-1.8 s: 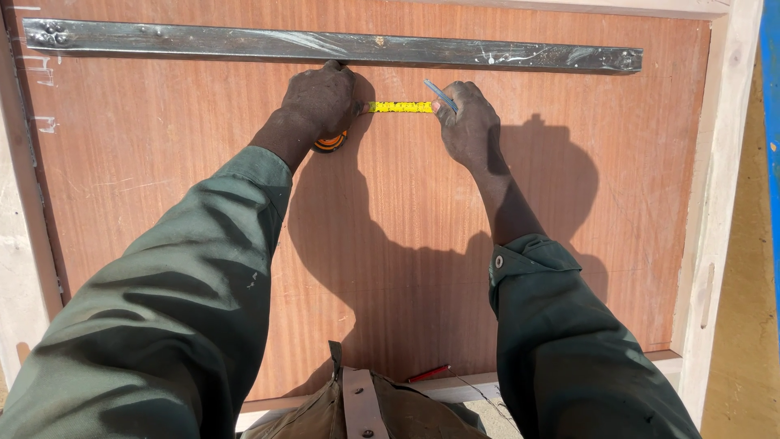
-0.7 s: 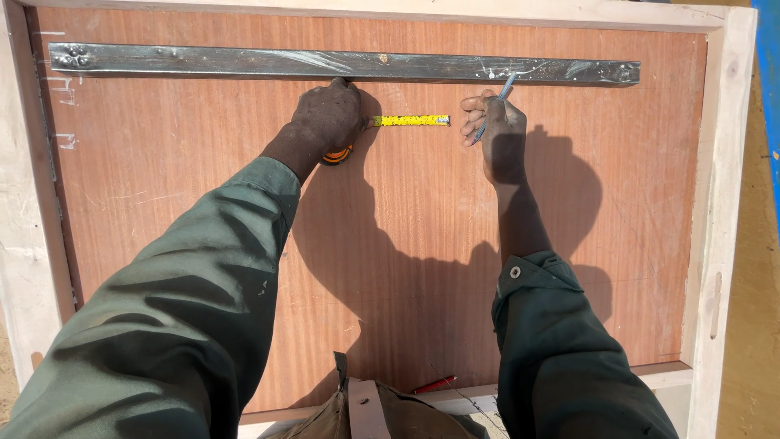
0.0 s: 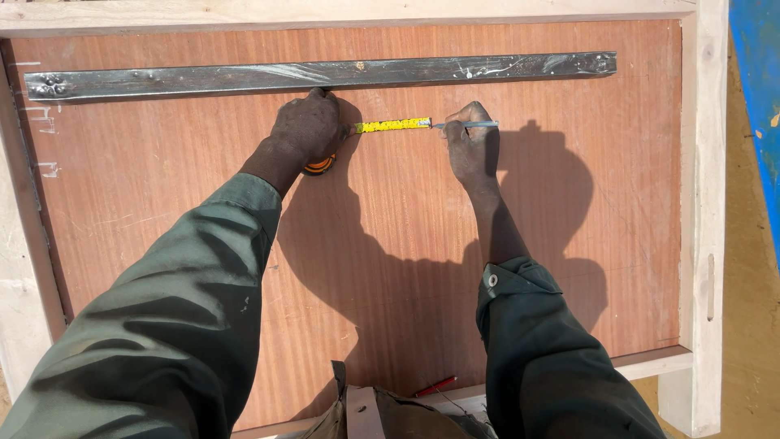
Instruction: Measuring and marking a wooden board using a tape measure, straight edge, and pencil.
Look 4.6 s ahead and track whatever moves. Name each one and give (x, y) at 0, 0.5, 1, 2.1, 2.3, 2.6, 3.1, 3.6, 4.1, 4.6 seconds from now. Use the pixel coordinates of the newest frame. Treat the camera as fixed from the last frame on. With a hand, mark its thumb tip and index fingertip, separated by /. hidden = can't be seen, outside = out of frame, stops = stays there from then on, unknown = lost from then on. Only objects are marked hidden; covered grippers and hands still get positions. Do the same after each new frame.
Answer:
orange tape measure: (322, 159) (321, 158) (321, 158) (320, 157) (321, 159) (327, 164) (348, 284) (355, 336) (359, 354) (358, 342)
blue pen: (467, 124) (465, 124) (471, 122) (406, 133) (415, 132) (442, 171) (497, 252) (456, 289) (447, 317) (453, 307)
left hand: (350, 129)/(328, 110) (347, 128)/(328, 111) (347, 128)/(329, 110) (349, 126)/(328, 109) (350, 127)/(330, 112) (360, 129)/(335, 130) (384, 261)/(366, 239) (388, 313)/(367, 295) (378, 332)/(354, 320) (374, 314)/(355, 297)
right hand: (446, 125)/(446, 127) (444, 125)/(445, 125) (448, 122)/(446, 124) (394, 133)/(390, 132) (397, 131)/(393, 133) (436, 167)/(424, 175) (489, 251)/(483, 240) (446, 297)/(447, 291) (439, 316)/(443, 311) (440, 307)/(442, 306)

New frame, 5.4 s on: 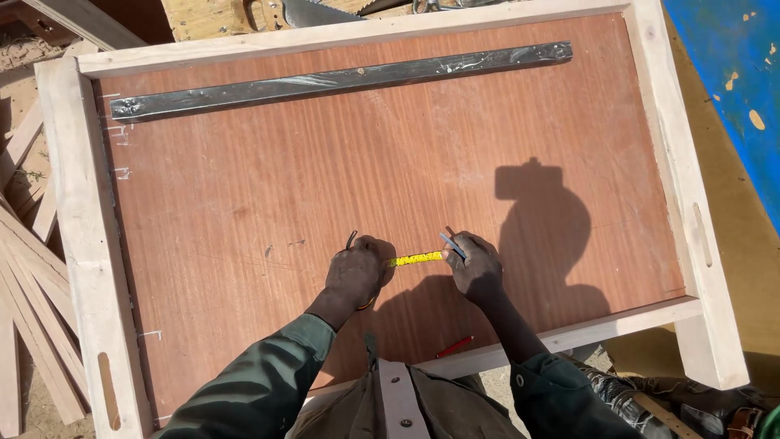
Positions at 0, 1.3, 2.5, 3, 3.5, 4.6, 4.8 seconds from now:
orange tape measure: (372, 290) (371, 294) (372, 293) (373, 293) (373, 293) (266, 330) (266, 330)
blue pen: (453, 245) (454, 247) (482, 265) (450, 279) (433, 276) (451, 295) (464, 342)
left hand: (391, 267)/(371, 262) (387, 273)/(367, 263) (383, 273)/(367, 264) (389, 271)/(370, 261) (389, 269)/(369, 259) (287, 171)/(271, 143) (289, 113)/(293, 76)
right hand: (442, 248)/(441, 250) (441, 246)/(441, 249) (464, 262)/(461, 260) (430, 273)/(428, 269) (412, 276)/(412, 272) (438, 279)/(424, 278) (450, 362)/(453, 347)

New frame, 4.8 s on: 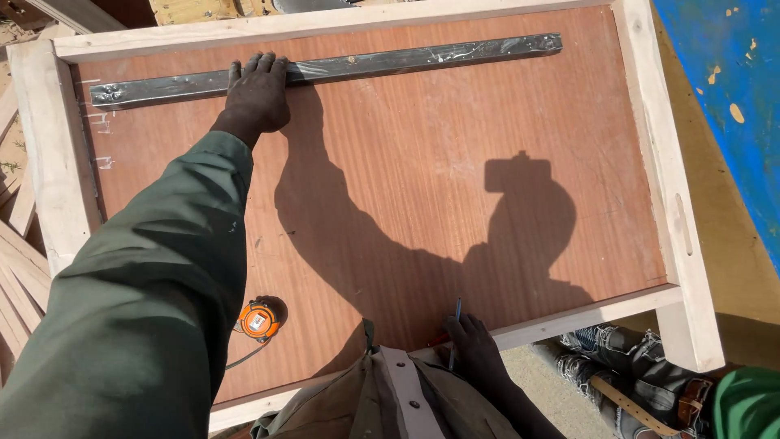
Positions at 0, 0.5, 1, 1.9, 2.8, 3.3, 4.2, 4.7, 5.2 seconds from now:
blue pen: (455, 329) (496, 302) (519, 311) (442, 414) (438, 388) (438, 372) (449, 364) stops
long dark metal straight edge: (328, 68) (387, 136) (341, 343) (468, 290) (564, 253) (603, 249) (612, 229) (619, 238) (606, 241)
left hand: (278, 100)/(282, 62) (322, 161)/(326, 133) (354, 249)/(353, 221) (357, 163)/(377, 138) (372, 95)/(355, 64) (375, 96)/(361, 57) (367, 78)/(357, 53) (385, 90)/(355, 55) (374, 89)/(355, 54)
right hand: (441, 349)/(444, 334) (477, 298)/(482, 297) (483, 304)/(497, 286) (420, 409)/(429, 410) (419, 371)/(426, 387) (421, 360)/(432, 379) (428, 355)/(444, 373) stops

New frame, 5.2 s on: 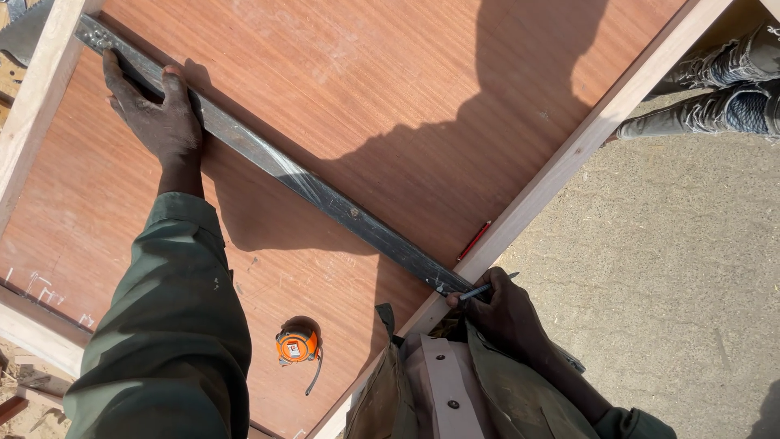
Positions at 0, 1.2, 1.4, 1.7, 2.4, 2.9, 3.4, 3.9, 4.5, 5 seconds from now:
blue pen: (480, 289) (479, 292) (480, 291) (480, 293) (480, 293) (478, 291) (422, 233) (336, 144) (144, 41) (162, 68)
long dark metal straight edge: (338, 205) (332, 207) (332, 207) (333, 206) (336, 207) (334, 207) (343, 207) (341, 208) (312, 185) (337, 207)
left hand: (166, 69)/(105, 53) (138, 75)/(105, 52) (138, 76)/(106, 51) (139, 74)/(107, 50) (160, 66)/(110, 51) (147, 69)/(107, 50) (152, 71)/(115, 51) (142, 69)/(109, 50) (147, 64)/(107, 47) (143, 71)/(112, 53)

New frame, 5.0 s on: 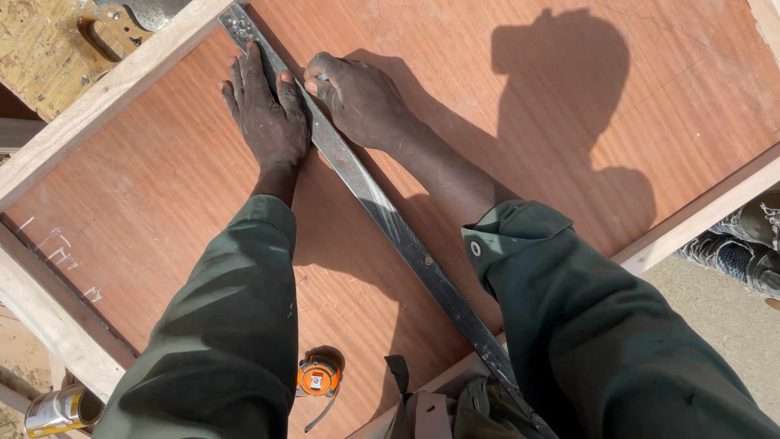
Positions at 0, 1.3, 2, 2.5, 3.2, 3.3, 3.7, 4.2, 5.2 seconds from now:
blue pen: (316, 83) (468, 233) (587, 397) (622, 365) (592, 343) (593, 344) (594, 339) stops
long dark metal straight edge: (412, 249) (412, 250) (461, 265) (507, 236) (479, 213) (480, 216) (480, 215) stops
left hand: (284, 76)/(254, 49) (280, 72)/(251, 44) (349, 83)/(301, 45) (368, 44)/(335, 16) (353, 23)/outside (353, 25)/outside (352, 22)/outside (336, 10)/outside (326, 10)/outside
right hand: (327, 92)/(317, 89) (466, 245)/(481, 260) (570, 381)/(564, 399) (606, 353)/(615, 381) (575, 334)/(591, 356) (579, 334)/(588, 353) (582, 333)/(574, 338) (579, 329)/(571, 337) (578, 328)/(572, 341)

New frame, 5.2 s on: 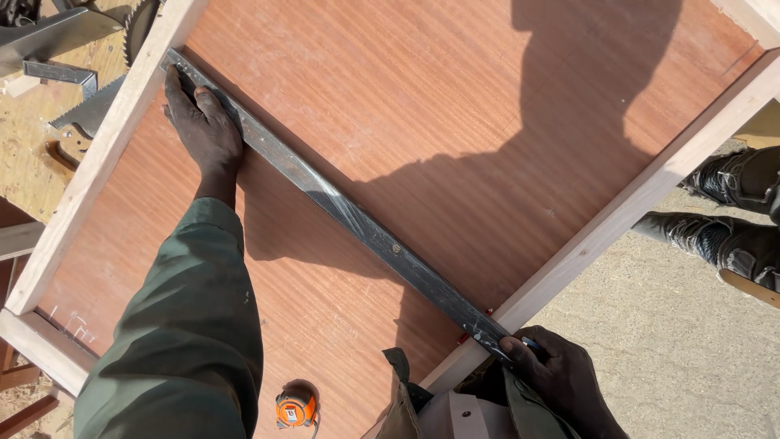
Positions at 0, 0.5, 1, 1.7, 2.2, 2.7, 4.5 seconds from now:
blue pen: (531, 344) (543, 322) (465, 226) (228, 85) (250, 113) (385, 241) hidden
long dark metal straight edge: (379, 239) (379, 239) (387, 242) (385, 237) (389, 241) (389, 240) (419, 190)
left hand: (196, 92)/(171, 67) (197, 86)/(172, 68) (195, 86)/(170, 67) (198, 79)/(170, 64) (198, 86)/(174, 71) (197, 91)/(187, 74) (369, 346)/(351, 312)
right hand: (506, 339)/(511, 350) (522, 326)/(529, 329) (452, 229)/(450, 224) (225, 86)/(218, 77) (260, 121)/(252, 120) (382, 243)/(382, 231) (532, 365)/(578, 381)

